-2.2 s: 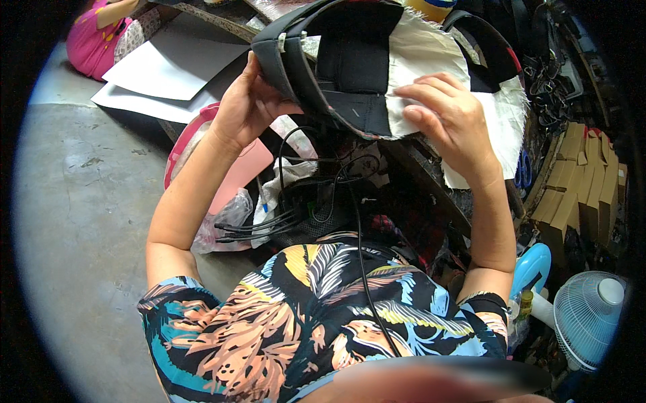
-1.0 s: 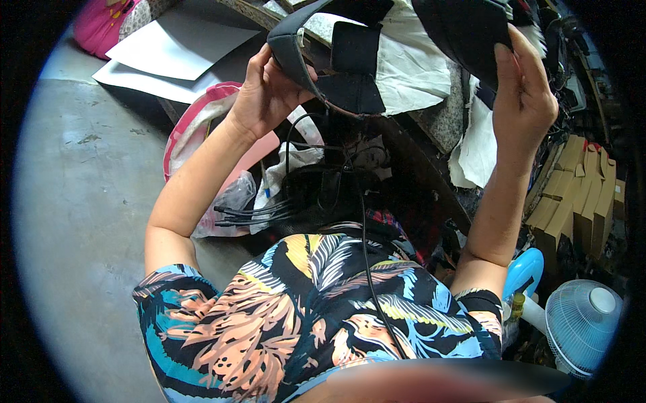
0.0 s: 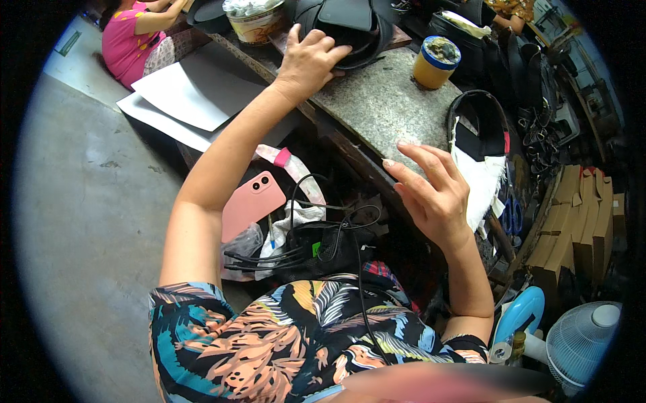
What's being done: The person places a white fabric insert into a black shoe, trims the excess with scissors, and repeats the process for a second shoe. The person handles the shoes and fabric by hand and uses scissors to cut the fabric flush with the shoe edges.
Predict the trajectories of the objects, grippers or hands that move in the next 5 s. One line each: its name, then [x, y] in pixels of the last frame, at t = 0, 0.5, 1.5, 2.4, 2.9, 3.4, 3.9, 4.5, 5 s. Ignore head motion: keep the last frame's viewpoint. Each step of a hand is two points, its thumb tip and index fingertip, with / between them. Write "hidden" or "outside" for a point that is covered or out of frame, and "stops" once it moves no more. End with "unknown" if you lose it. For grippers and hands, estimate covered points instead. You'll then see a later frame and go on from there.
black shoe upper with red tab and white lining: [478, 159] [478, 159] [429, 159] [416, 155] [418, 160] [414, 164] stops
left hand: [330, 69]/[349, 47] [343, 57]/[355, 17] [417, 142]/[431, 114] [426, 136]/[439, 112] [425, 143]/[436, 133] [441, 140]/[438, 122] [434, 123]/[430, 115] [432, 131]/[431, 122] [430, 132]/[430, 123]
right hand: [402, 183]/[393, 162] [472, 186]/[474, 167] [448, 139]/[459, 116] [447, 145]/[452, 140] [459, 138]/[461, 137] [458, 139]/[449, 138] [452, 139]/[449, 140] [438, 134]/[441, 128] [434, 135]/[441, 125]

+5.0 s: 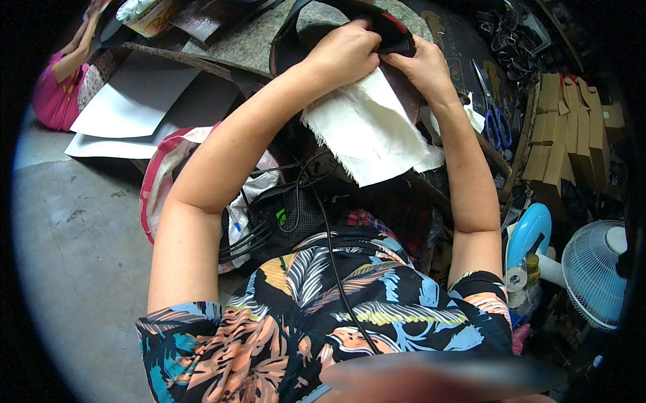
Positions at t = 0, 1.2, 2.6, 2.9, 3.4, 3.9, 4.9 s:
black shoe upper with red tab and white lining: [355, 91] [364, 79] [383, 81] [384, 78] [385, 73] [389, 75] [378, 66]
left hand: [374, 54]/[373, 44] [352, 39]/[350, 34] [379, 55]/[393, 41] [383, 40]/[383, 31] [391, 34]/[388, 30] [385, 57]/[401, 41] [413, 135]/[412, 92]
right hand: [382, 55]/[388, 44] [386, 50]/[386, 20] [393, 54]/[405, 47] [397, 50]/[408, 44] [405, 34]/[411, 30] [421, 25]/[414, 30] [406, 30]/[404, 33]

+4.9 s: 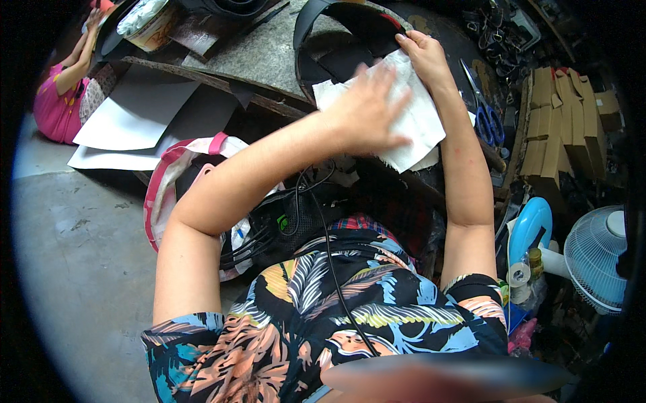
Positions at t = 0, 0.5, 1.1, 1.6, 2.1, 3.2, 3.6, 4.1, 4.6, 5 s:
black shoe upper with red tab and white lining: [368, 73] [368, 73] [381, 80] [374, 81] [376, 76] [385, 63] [381, 59] [370, 65] [365, 54] [363, 59]
blue-handled scissors: [483, 112] [483, 112] [483, 111] [439, 86] [426, 93] hidden hidden [473, 102] stops
left hand: [405, 137]/[403, 95] [403, 145]/[406, 107] [382, 50]/[377, 46] [367, 44]/[365, 42] [366, 42]/[365, 42] [367, 76]/[378, 54] [409, 146]/[426, 131] [358, 96]/[353, 37] [320, 64]/[332, 40] [345, 93]/[336, 66]
right hand: [395, 35]/[393, 38] [396, 37]/[395, 40] [488, 126]/[497, 121] [456, 114]/[471, 89] [438, 111]/[455, 98] [406, 26]/[411, 15] [407, 28]/[408, 17] [355, 97]/[360, 54] [338, 93]/[347, 65] [378, 62]/[373, 67]

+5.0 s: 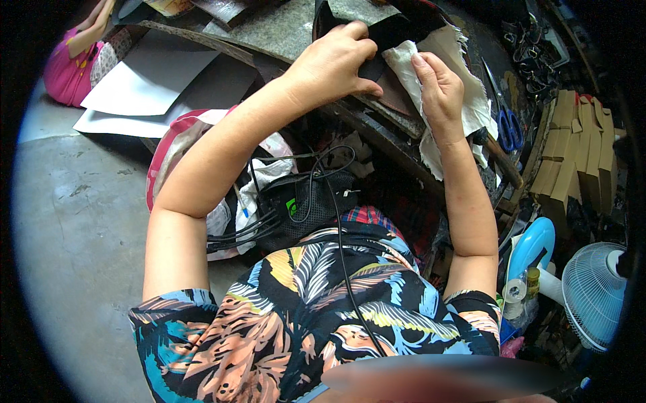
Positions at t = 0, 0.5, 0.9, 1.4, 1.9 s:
left hand: [375, 82]/[369, 53] [369, 55]/[365, 47] [379, 69]/[371, 51] [362, 50]/[360, 42] [361, 46]/[367, 45]
right hand: [415, 56]/[408, 61] [414, 56]/[407, 57] [415, 56]/[407, 57] [379, 88]/[378, 78] [373, 100]/[377, 90]

